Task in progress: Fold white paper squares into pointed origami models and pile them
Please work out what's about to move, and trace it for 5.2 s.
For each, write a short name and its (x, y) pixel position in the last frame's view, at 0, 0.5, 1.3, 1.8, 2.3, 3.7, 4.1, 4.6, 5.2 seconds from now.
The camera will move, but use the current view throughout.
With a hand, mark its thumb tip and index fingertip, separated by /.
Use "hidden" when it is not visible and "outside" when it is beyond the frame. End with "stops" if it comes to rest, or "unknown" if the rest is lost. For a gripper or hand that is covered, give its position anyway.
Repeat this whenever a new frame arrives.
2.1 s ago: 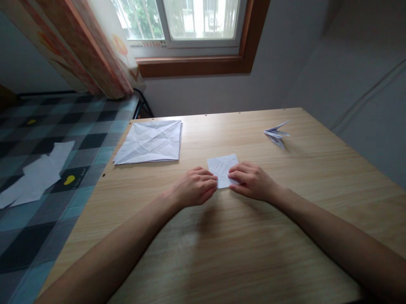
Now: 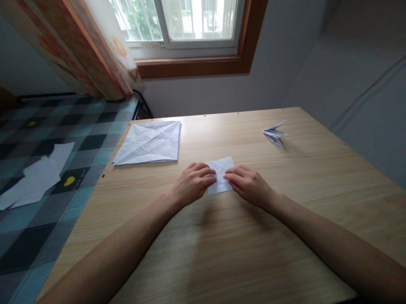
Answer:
left hand: (213, 181)/(216, 181) (210, 184)/(217, 183) (206, 182)/(213, 179) (213, 184)/(214, 170) (214, 188)/(216, 169) (218, 196)/(218, 170) unknown
right hand: (229, 181)/(224, 182) (231, 188)/(228, 191) (239, 193)/(242, 200) (223, 205)/(214, 205) (240, 184)/(229, 185) (236, 183)/(226, 183) (238, 179)/(229, 179) (231, 195)/(232, 187) (232, 189)/(237, 190)

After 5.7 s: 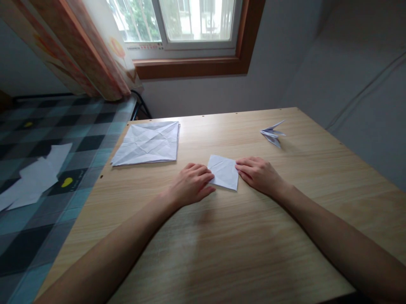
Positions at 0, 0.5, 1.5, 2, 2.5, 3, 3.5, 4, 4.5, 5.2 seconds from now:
left hand: (215, 188)/(213, 181) (213, 182)/(210, 183) (213, 180)/(206, 184) (217, 182)/(206, 181) (207, 175)/(203, 180) (212, 178)/(214, 175) (212, 184)/(216, 176) (211, 182)/(211, 177) (210, 178)/(210, 176) (209, 174)/(214, 156)
right hand: (238, 172)/(233, 170) (232, 180)/(229, 165) (234, 178)/(229, 179) (235, 180)/(229, 180) (234, 181)/(236, 182) (219, 191)/(212, 179) (222, 188)/(215, 181) (226, 185)/(225, 178) (230, 182)/(225, 182) (228, 181)/(220, 181)

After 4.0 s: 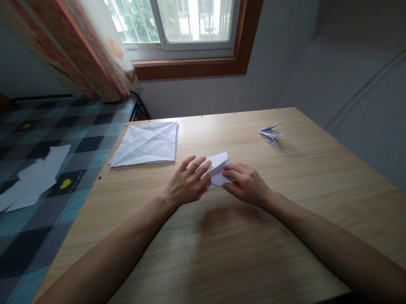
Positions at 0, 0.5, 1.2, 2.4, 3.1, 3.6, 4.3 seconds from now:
small folded white paper square: (218, 170) (214, 174) (212, 172) (207, 170) (215, 163) (218, 165) (222, 169)
left hand: (208, 183)/(208, 178) (207, 179)/(207, 177) (207, 175)/(211, 158) (198, 161)/(196, 167) (215, 184)/(213, 181) (214, 182)/(212, 181) (209, 184)/(212, 187)
right hand: (223, 186)/(222, 178) (228, 183)/(223, 183) (226, 181)/(218, 182) (224, 186)/(218, 187) (222, 185)/(216, 177) (225, 188)/(216, 182) (236, 178)/(235, 178)

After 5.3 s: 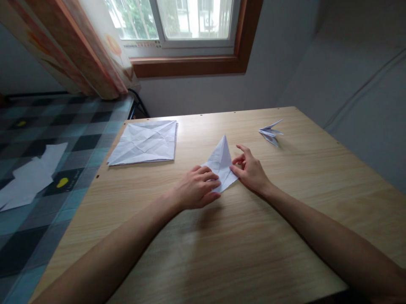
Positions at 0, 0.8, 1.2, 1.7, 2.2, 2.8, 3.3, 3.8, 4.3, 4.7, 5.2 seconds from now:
small folded white paper square: (221, 167) (221, 176) (221, 179) (217, 178) (219, 175) (218, 177) (221, 176) (222, 174) (222, 173) (215, 169) (216, 167)
left hand: (220, 196)/(221, 187) (210, 175)/(212, 162) (211, 175)/(213, 172) (219, 190)/(213, 174) (224, 198)/(213, 174) (223, 200)/(214, 173) (224, 199)/(212, 171) (221, 189)/(213, 169) (219, 187)/(213, 171) (224, 191)/(219, 175) (213, 174)/(210, 168)
right hand: (232, 166)/(235, 147) (231, 167)/(230, 169) (232, 170)/(226, 172) (222, 183)/(219, 169) (219, 193)/(212, 187) (223, 187)/(215, 183) (225, 178)/(225, 160) (228, 174)/(228, 154) (228, 173)/(229, 151) (220, 179)/(227, 152) (221, 175)/(228, 156)

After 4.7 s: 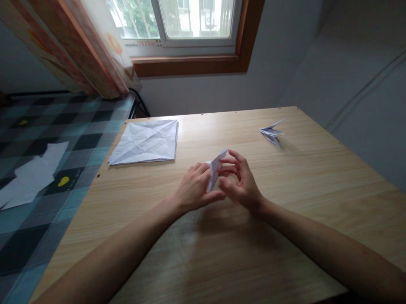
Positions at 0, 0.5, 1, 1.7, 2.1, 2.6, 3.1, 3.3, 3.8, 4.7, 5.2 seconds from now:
left hand: (225, 192)/(220, 175) (213, 174)/(211, 169) (210, 171)/(207, 161) (213, 182)/(217, 167) (214, 184)/(216, 168) (214, 195)/(212, 174) unknown
right hand: (221, 179)/(229, 152) (222, 176)/(229, 157) (229, 168)/(231, 171) (217, 184)/(218, 165) (217, 203)/(219, 183) (229, 186)/(222, 184) (225, 186)/(227, 187) (227, 181)/(227, 185) (225, 182)/(220, 179) (216, 206)/(213, 211) (235, 177)/(224, 174)

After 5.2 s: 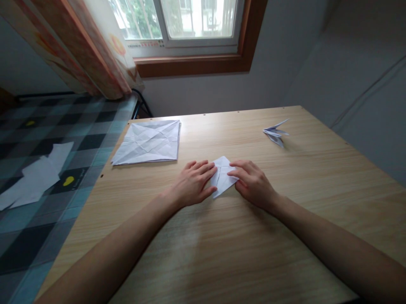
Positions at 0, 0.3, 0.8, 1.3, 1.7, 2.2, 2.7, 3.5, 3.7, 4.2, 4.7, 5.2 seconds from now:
left hand: (216, 188)/(218, 170) (218, 193)/(219, 171) (220, 193)/(219, 171) (219, 197)/(218, 171) (220, 199)/(220, 169) (221, 198)/(215, 170) (220, 193)/(208, 183) (216, 185)/(208, 185) (211, 180)/(208, 182) (210, 176)/(206, 180) (212, 178)/(213, 177) (211, 182)/(218, 184)
right hand: (239, 178)/(228, 175) (235, 177)/(228, 176) (228, 187)/(222, 189) (238, 180)/(229, 180) (234, 181)/(227, 167) (225, 196)/(233, 187) (229, 196)/(229, 179) (229, 192)/(225, 175) (229, 190)/(229, 178) (230, 198)/(229, 199) (222, 188)/(216, 180) (225, 186)/(219, 182)

